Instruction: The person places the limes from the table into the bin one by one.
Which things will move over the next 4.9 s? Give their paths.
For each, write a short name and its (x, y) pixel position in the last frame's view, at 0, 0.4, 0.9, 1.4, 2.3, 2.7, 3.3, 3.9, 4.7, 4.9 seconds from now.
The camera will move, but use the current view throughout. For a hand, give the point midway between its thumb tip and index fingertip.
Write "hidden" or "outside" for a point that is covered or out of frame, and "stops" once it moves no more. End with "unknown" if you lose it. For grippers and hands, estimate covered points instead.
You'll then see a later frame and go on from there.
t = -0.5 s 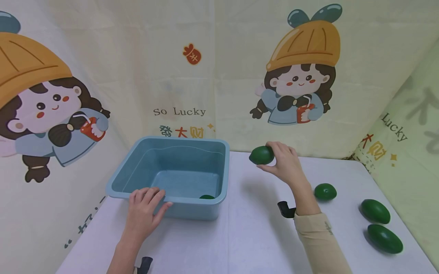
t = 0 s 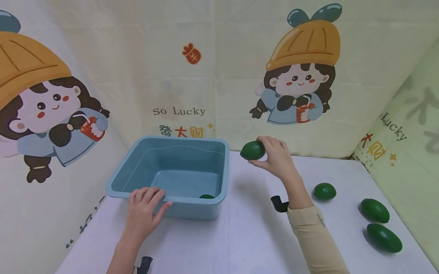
green lime: (253, 151) (245, 148) (237, 146) (229, 148) (216, 150) (211, 149) (207, 151) (205, 152) (203, 153) (203, 154)
right hand: (254, 152) (246, 149) (238, 147) (228, 148) (214, 151) (209, 150) (205, 151) (203, 152) (200, 155) (200, 155)

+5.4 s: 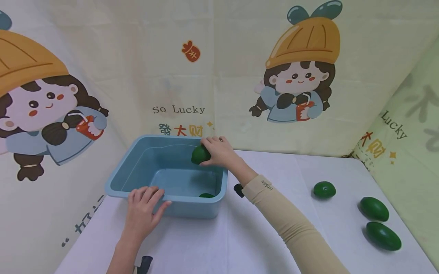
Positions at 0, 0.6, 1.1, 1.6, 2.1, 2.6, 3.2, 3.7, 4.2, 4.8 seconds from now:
green lime: (202, 155) hidden hidden (166, 192) (166, 192) (166, 192) (166, 192) hidden hidden hidden
right hand: (199, 156) (197, 155) (200, 153) (209, 150) (218, 147) (226, 148) (239, 152) (247, 154) unknown

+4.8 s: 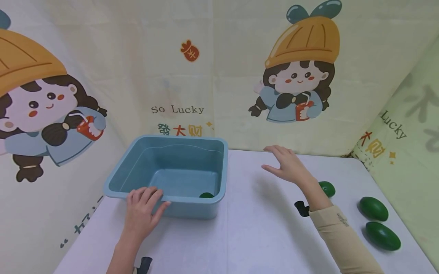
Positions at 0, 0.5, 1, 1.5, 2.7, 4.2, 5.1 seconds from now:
right hand: (264, 159) (272, 161) (282, 162) (290, 164) (309, 171) (326, 187) (330, 194)

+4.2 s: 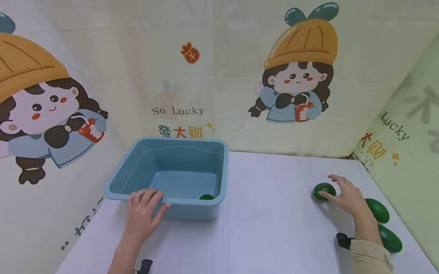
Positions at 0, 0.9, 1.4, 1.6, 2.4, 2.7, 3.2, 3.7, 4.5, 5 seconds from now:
right hand: (327, 187) (331, 195) (330, 196) (330, 196) stops

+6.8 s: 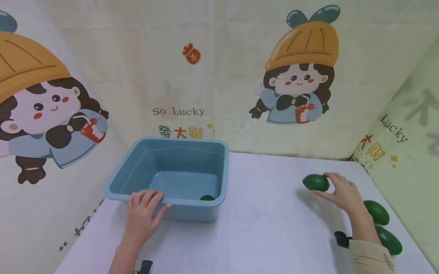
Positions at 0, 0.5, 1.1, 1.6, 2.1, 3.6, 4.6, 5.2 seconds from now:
green lime: (316, 183) (311, 179) (303, 175) (291, 170) (283, 166) (266, 159) (253, 153) (244, 151)
right hand: (321, 186) (316, 182) (308, 178) (296, 173) (287, 168) (270, 162) (257, 156) (247, 152)

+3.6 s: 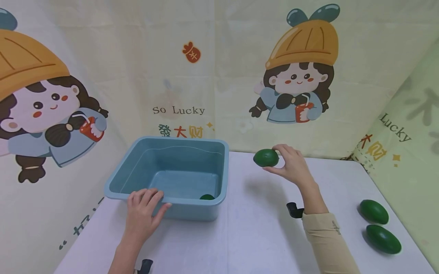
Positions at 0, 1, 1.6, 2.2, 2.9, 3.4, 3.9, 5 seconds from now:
green lime: (266, 158) (253, 152) (244, 149) (232, 149) (219, 148) (211, 149) (204, 151) (197, 154)
right hand: (270, 160) (257, 155) (247, 151) (234, 151) (220, 149) (212, 150) (204, 152) (197, 156)

